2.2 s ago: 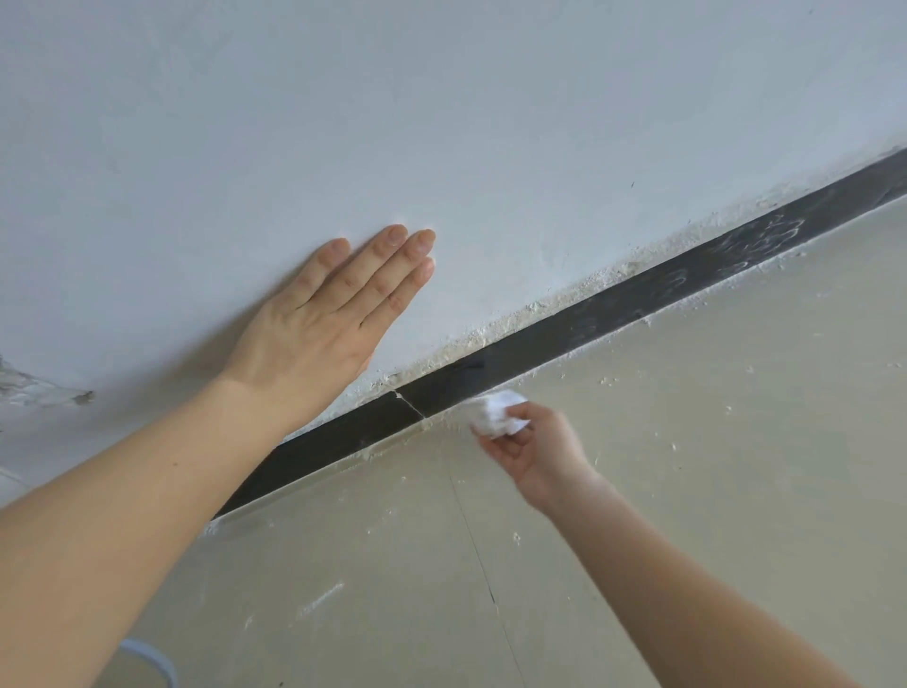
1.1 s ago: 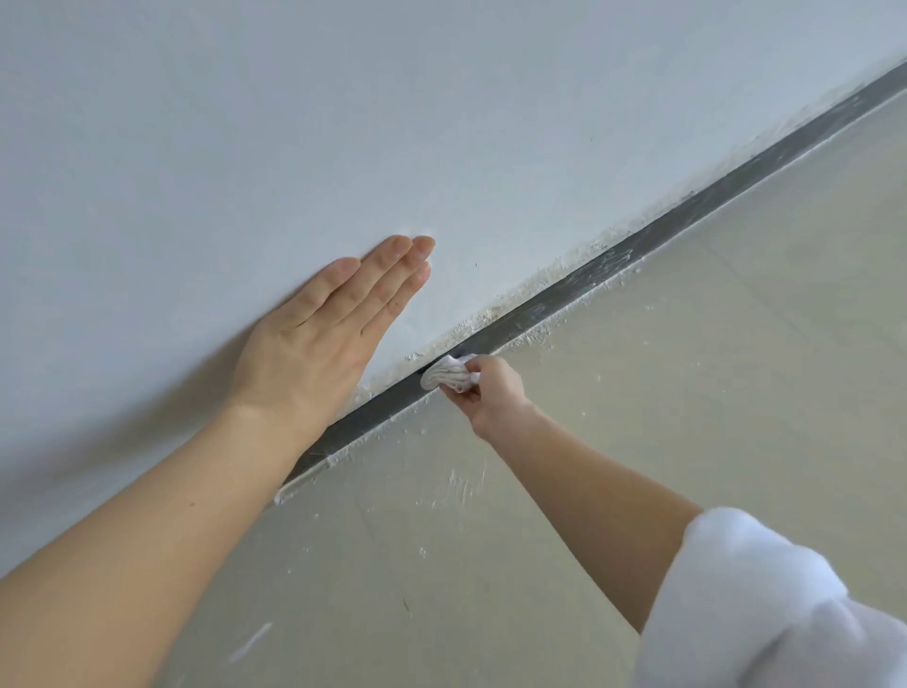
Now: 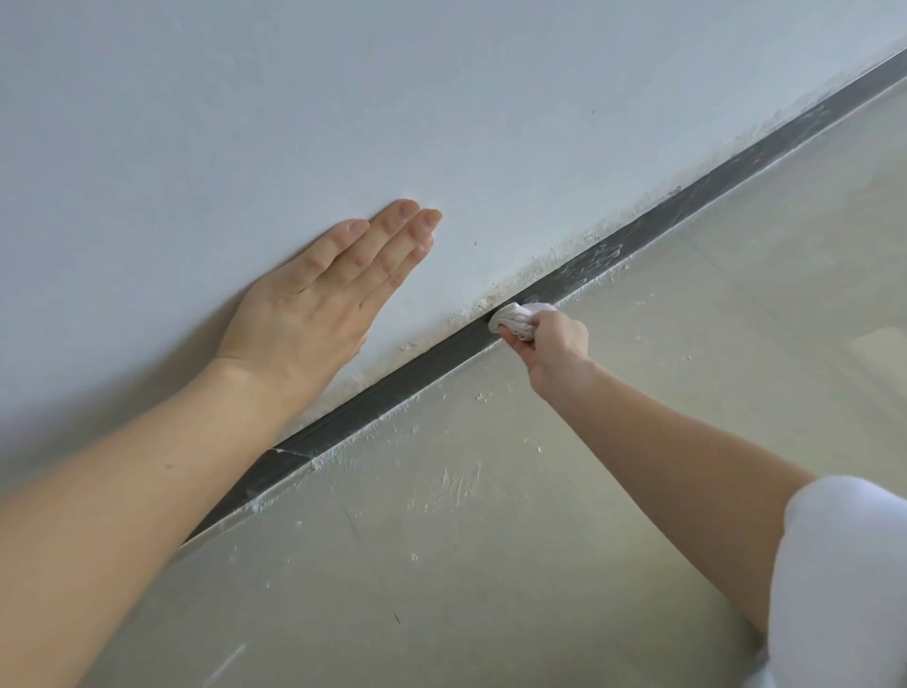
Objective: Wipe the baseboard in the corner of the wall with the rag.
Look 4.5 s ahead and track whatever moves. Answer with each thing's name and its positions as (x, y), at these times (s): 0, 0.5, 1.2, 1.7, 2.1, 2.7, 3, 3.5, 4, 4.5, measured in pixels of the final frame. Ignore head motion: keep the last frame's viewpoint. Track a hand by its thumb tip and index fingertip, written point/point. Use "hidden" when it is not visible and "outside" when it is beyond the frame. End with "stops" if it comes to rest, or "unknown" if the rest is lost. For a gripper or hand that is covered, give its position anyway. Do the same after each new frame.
crumpled white rag: (517, 319) (411, 415) (455, 355) (460, 419) (342, 452) (517, 336) (404, 440) (404, 398) (570, 329) (523, 328)
right hand: (525, 325)/(519, 314) (424, 413)/(413, 418) (470, 351)/(451, 356) (467, 418)/(446, 421) (348, 461)/(342, 453) (523, 341)/(508, 329) (414, 450)/(403, 447) (412, 405)/(394, 397) (577, 336)/(559, 329) (533, 331)/(519, 322)

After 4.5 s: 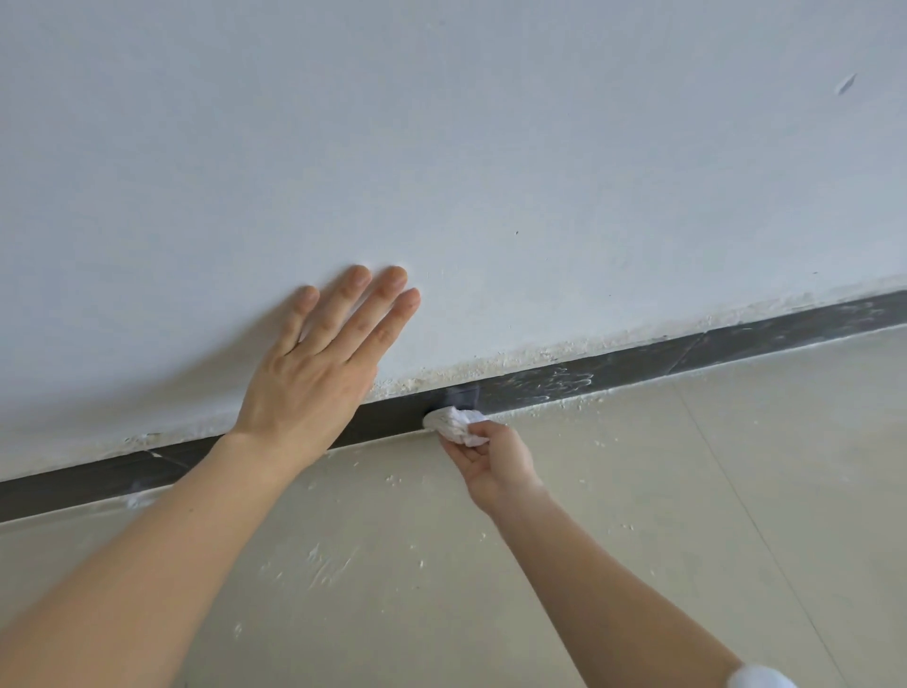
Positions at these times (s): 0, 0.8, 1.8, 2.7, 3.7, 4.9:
crumpled white rag: (455, 424) (424, 435) (546, 392) (519, 408) (630, 406) (490, 406)
left hand: (364, 341)/(409, 286) (344, 349)/(405, 287) (311, 336)/(401, 284) (321, 353)/(410, 287) (397, 353)/(474, 290) (394, 351)/(485, 294)
right hand: (463, 431)/(455, 416) (428, 438)/(422, 428) (550, 402)/(536, 384) (526, 412)/(512, 398) (634, 413)/(618, 395) (497, 414)/(477, 401)

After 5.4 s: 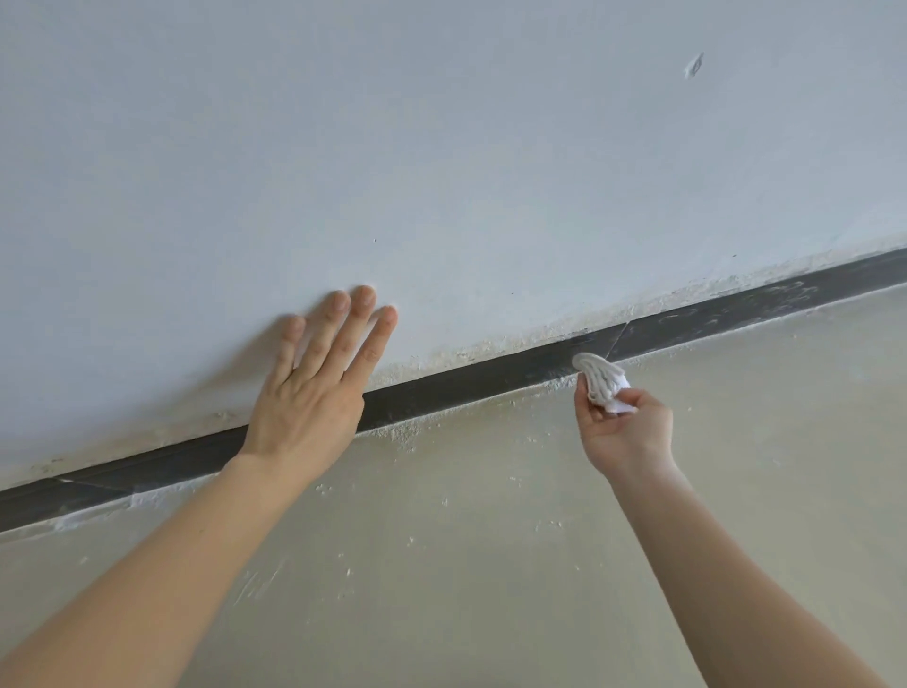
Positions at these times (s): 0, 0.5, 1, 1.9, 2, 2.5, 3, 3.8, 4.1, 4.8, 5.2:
crumpled white rag: (602, 380) (570, 375) (522, 385) (544, 398) (501, 386) (669, 349) (672, 334) (775, 314) (862, 293) (728, 362) (660, 354)
left hand: (329, 369)/(385, 303) (464, 308)/(527, 258) (455, 315)/(527, 260) (524, 278)/(620, 209) (534, 266)/(632, 207) (537, 265)/(628, 208) (611, 269)/(694, 218) (672, 238)/(768, 187) (717, 231)/(789, 195) (745, 230)/(810, 180) (687, 257)/(765, 207)
right hand: (604, 389)/(584, 368) (582, 377)/(568, 365) (517, 395)/(517, 385) (547, 418)/(548, 402) (503, 414)/(516, 400) (661, 351)/(672, 364) (663, 338)/(681, 353) (780, 304)/(793, 333) (877, 284)/(881, 299) (745, 357)/(756, 373) (657, 352)/(666, 367)

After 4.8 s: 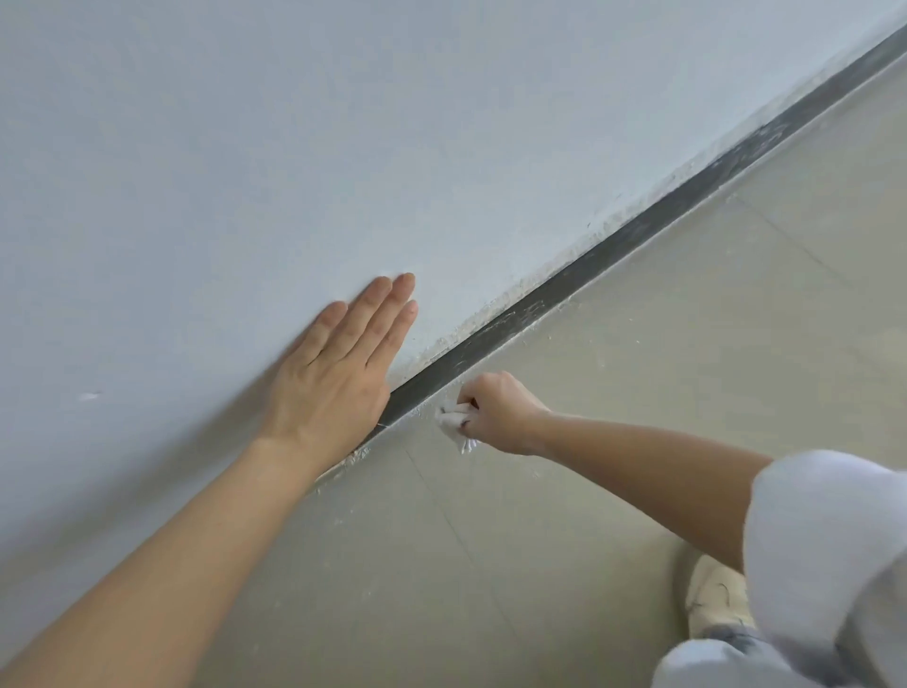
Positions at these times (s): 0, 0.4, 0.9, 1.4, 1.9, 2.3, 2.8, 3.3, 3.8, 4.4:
crumpled white rag: (456, 423) (412, 421) (510, 348) (429, 398) (529, 333) (458, 368) (538, 344) (412, 414) (573, 307) (596, 282)
left hand: (371, 355)/(410, 290) (351, 377)/(392, 317) (332, 370)/(389, 319) (327, 373)/(391, 318) (319, 380)/(396, 318) (322, 379)/(393, 317) (319, 383)/(393, 317) (338, 376)/(396, 317) (362, 373)/(406, 311) (457, 299)/(500, 242)
right hand: (468, 415)/(486, 422) (406, 423)/(423, 429) (510, 355)/(518, 350) (426, 401)/(441, 407) (524, 332)/(531, 347) (452, 360)/(470, 376) (539, 349)/(540, 360) (415, 418)/(423, 429) (578, 318)/(578, 324) (598, 285)/(601, 296)

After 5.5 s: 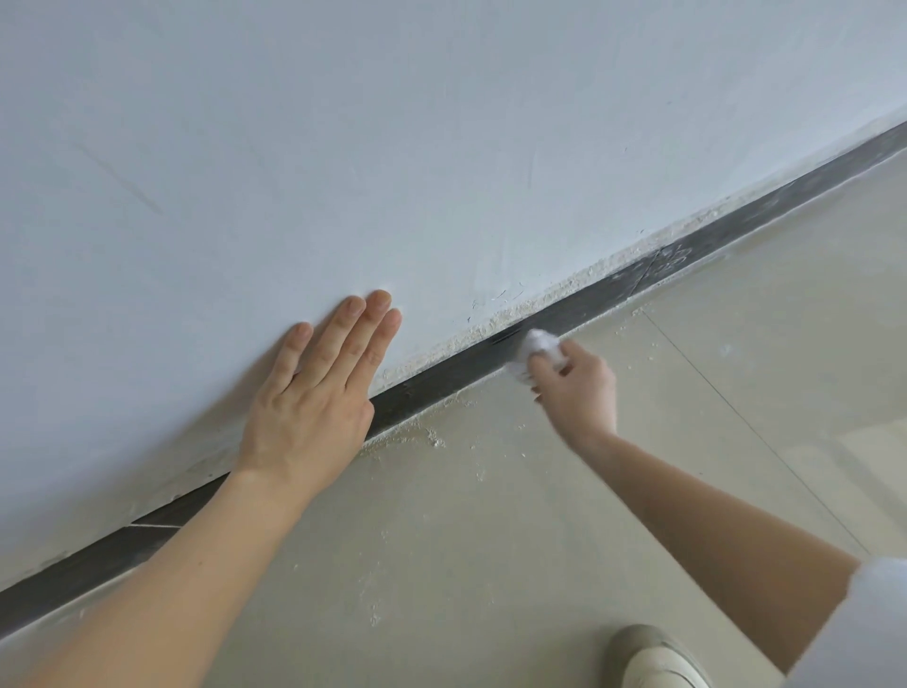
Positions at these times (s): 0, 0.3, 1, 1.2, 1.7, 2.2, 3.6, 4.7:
crumpled white rag: (537, 353) (458, 381) (498, 355) (552, 329) (469, 391) (583, 327) (596, 304) (679, 260)
left hand: (347, 371)/(390, 305) (346, 375)/(390, 308) (355, 383)/(386, 306) (359, 381)/(388, 306) (435, 319)/(503, 262) (486, 286)/(546, 220) (571, 259)/(626, 189) (574, 262)/(629, 188)
right hand: (538, 350)/(549, 379) (459, 376)/(472, 398) (496, 354)/(518, 369) (552, 324)/(562, 335) (467, 390)/(490, 412) (595, 329)/(588, 333) (594, 299)/(612, 315) (690, 261)/(691, 274)

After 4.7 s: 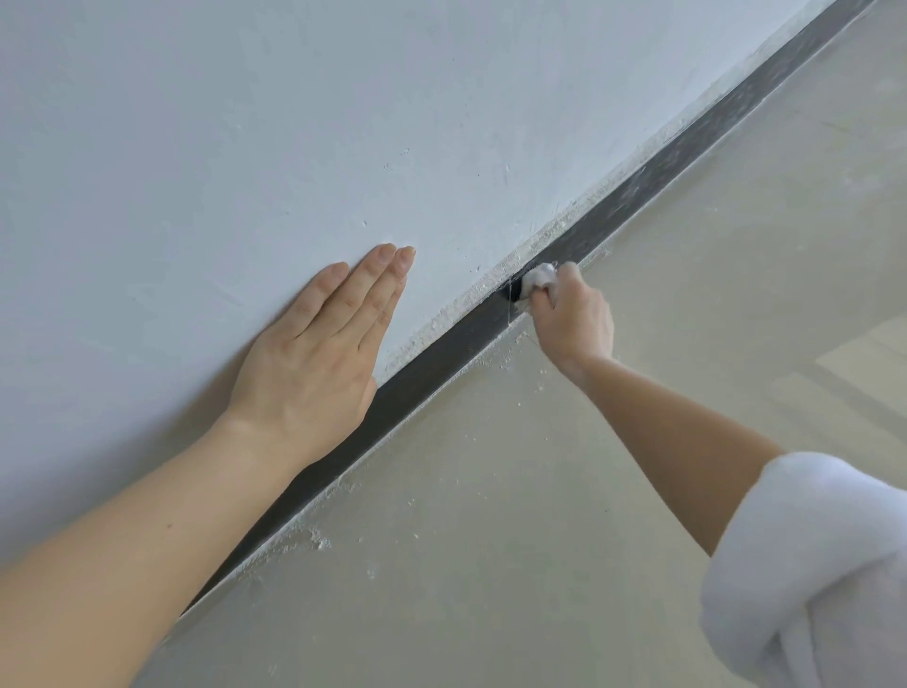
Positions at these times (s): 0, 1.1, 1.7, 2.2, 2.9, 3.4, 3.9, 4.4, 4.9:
crumpled white rag: (539, 282) (558, 305) (599, 258) (578, 263) (503, 361) (594, 286) (774, 93) (721, 164) (574, 287)
left hand: (372, 345)/(404, 254) (420, 305)/(446, 221) (424, 305)/(452, 221) (429, 295)/(466, 204) (458, 186)/(515, 77) (448, 202)/(514, 92) (543, 140)/(597, 33) (591, 125)/(636, 45) (545, 156)/(602, 94)
right hand: (549, 282)/(556, 293) (554, 308)/(571, 316) (601, 257)/(609, 271) (585, 272)/(592, 279) (515, 362)/(522, 372) (610, 278)/(615, 298) (792, 81)/(825, 94) (722, 156)/(746, 153) (575, 280)/(585, 296)

